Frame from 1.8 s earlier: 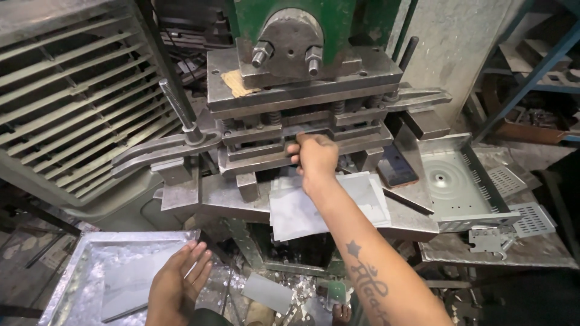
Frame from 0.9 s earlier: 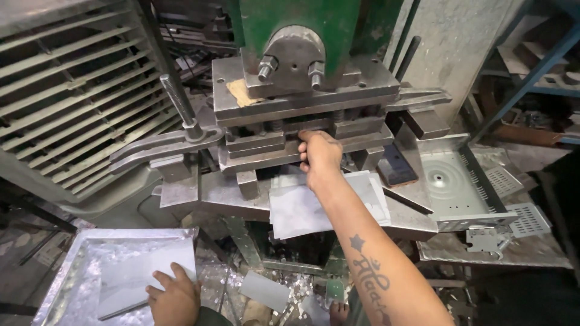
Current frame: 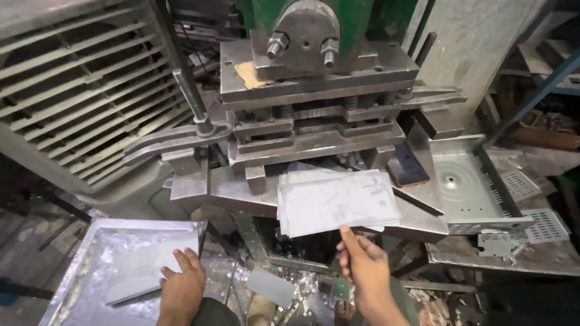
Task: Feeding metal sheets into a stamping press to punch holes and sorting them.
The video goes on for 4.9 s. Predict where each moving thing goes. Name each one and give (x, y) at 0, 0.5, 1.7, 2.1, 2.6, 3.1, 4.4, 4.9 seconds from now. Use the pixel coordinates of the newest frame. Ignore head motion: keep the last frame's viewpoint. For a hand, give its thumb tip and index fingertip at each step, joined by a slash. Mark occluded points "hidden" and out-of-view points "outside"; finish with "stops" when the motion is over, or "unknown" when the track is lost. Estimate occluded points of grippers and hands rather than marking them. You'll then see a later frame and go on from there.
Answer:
stack of grey metal sheets: (150, 270) (113, 252) hidden (134, 286) stops
grey metal sheet: hidden hidden hidden (143, 273) (144, 276) (165, 254) (321, 124) (327, 128)
left hand: (187, 277)/(185, 248) (73, 287)/(71, 301) unknown
right hand: (346, 231)/(340, 248) (341, 252)/(336, 268) (341, 271)/(335, 285) (341, 281)/(334, 296) (338, 292)/(332, 304) (315, 287)/(307, 288) (316, 141)/(307, 143) (316, 137)/(308, 141)

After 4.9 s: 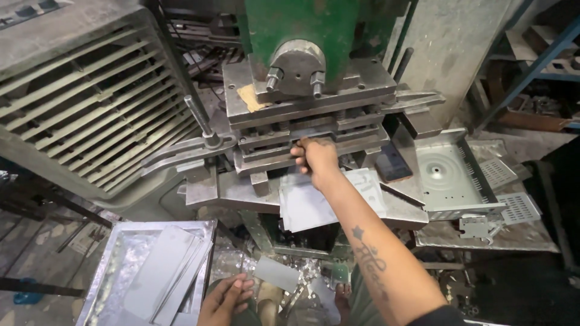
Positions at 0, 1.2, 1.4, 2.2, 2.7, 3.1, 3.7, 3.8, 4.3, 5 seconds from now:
grey metal sheet: (313, 137) (312, 134) (312, 136) (321, 204) stops
grey metal sheet: (157, 270) (157, 270) (157, 270) (157, 270) (168, 270) (158, 262) (312, 173) (309, 156) (308, 133) (311, 133)
left hand: (236, 286)/(244, 278) (254, 303)/(259, 299) (255, 305)/(261, 302) (192, 295)/(157, 289) (176, 302)/(169, 296) (130, 279)/(127, 279) (217, 234)/(211, 221) (217, 244)/(209, 230) (204, 263)/(195, 253) (199, 264)/(188, 255)
right hand: (305, 140)/(299, 144) (314, 139)/(309, 141) (314, 141)/(309, 142) (327, 240)/(322, 258) (319, 246)/(315, 263) (301, 254)/(294, 261) (322, 187)/(324, 189) (319, 163)/(317, 169) (299, 145)/(290, 145) (317, 144)/(308, 141)

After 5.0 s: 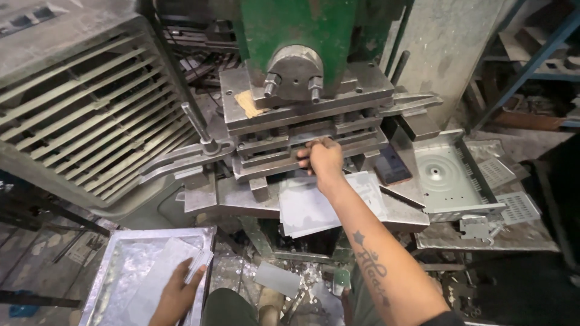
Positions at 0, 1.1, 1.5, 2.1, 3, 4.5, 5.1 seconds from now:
grey metal sheet: (310, 137) (308, 140) (327, 200) (315, 212) (315, 212) (315, 212) hidden
grey metal sheet: hidden (173, 277) (134, 280) (281, 221) (308, 142) (322, 174) (322, 213)
grey metal sheet: hidden hidden hidden hidden (157, 283) (173, 286) (264, 260)
left hand: (200, 271)/(189, 262) (176, 308)/(166, 306) (111, 291)/(122, 304) (208, 233)/(209, 230) (193, 283)/(194, 281) (149, 301)/(149, 304) (237, 233)/(241, 243)
right hand: (317, 147)/(308, 144) (319, 142)/(312, 142) (333, 219)/(327, 222) (305, 221)/(304, 212) (308, 149)/(301, 146) (318, 195)/(317, 197) (279, 261)/(275, 265)

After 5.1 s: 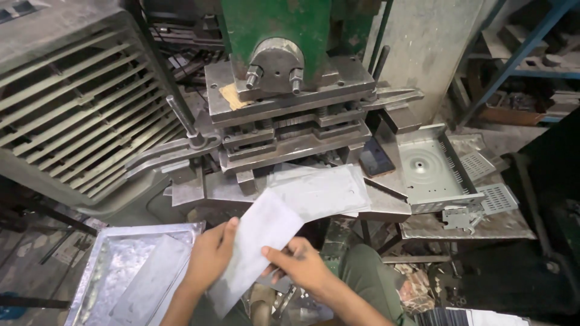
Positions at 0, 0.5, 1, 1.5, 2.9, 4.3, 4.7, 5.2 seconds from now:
grey metal sheet: (254, 249) (292, 143) (296, 132) (294, 132) (292, 132) (305, 201) stops
rust-spotted metal sheet: hidden hidden hidden hidden hidden (171, 280) (144, 278) (254, 233)
left hand: (228, 225)/(232, 235) (171, 245)/(165, 242) (175, 288)/(158, 282) (181, 301)/(157, 289) (187, 304)/(158, 289) (186, 303)/(158, 293) (119, 293)/(119, 298) (187, 238)/(194, 231)
right hand: (269, 250)/(265, 254) (306, 148)/(301, 149) (293, 149)/(281, 149) (292, 142)/(287, 140) (305, 134)/(297, 135) (318, 250)/(312, 261) (303, 256)/(295, 262) (277, 237)/(272, 238)

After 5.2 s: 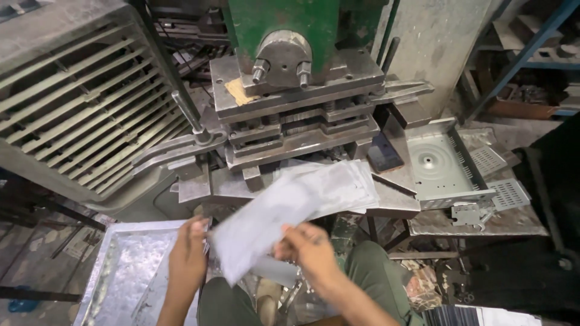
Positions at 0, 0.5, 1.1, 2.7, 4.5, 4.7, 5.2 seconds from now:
rust-spotted metal sheet: (263, 226) (307, 127) (307, 128) (311, 170) (340, 194) stops
grey metal sheet: hidden hidden hidden hidden (157, 259) (219, 254) (323, 161)
left hand: (196, 231)/(203, 224) (186, 277)/(166, 277) (200, 303)/(177, 288) (193, 303)/(168, 285) (140, 275)/(146, 274) (191, 253)/(200, 257) (202, 267)/(188, 266)
right hand: (287, 230)/(281, 231) (306, 144)/(298, 144) (314, 134)/(304, 132) (316, 191)/(314, 191) (301, 237)/(295, 244) (270, 264)/(264, 261) (333, 172)/(333, 174)

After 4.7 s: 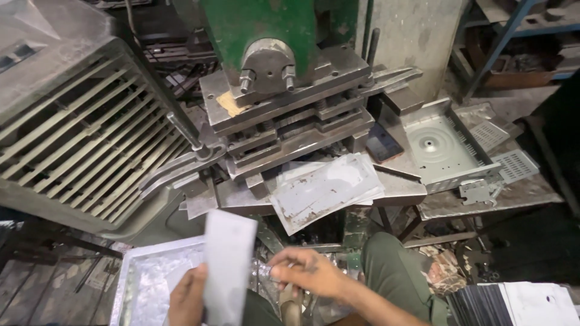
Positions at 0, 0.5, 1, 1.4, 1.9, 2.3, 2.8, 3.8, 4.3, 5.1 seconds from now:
grey metal sheet: (227, 269) (314, 164) (307, 138) (304, 131) (302, 130) (301, 130) (304, 131) (311, 152) (322, 192) (348, 178)
grey metal sheet: hidden (197, 288) (197, 288) (197, 288) (197, 288) (197, 288) (197, 288) (197, 288) (221, 267) (285, 209)
left hand: (200, 272)/(209, 275) (214, 284)/(200, 285) (228, 310)/(204, 305) (228, 313)/(203, 306) (225, 313)/(201, 307) (226, 315)/(200, 307) (226, 313)/(200, 306) (222, 310)/(205, 314) unknown
right hand: (275, 272)/(270, 270) (325, 173)/(326, 175) (315, 138)/(317, 144) (302, 141)/(292, 141) (301, 137)/(295, 139) (301, 133)/(299, 141) (306, 134)/(301, 138) (314, 167)/(311, 168) (324, 213)/(322, 223) (303, 215)/(298, 212)

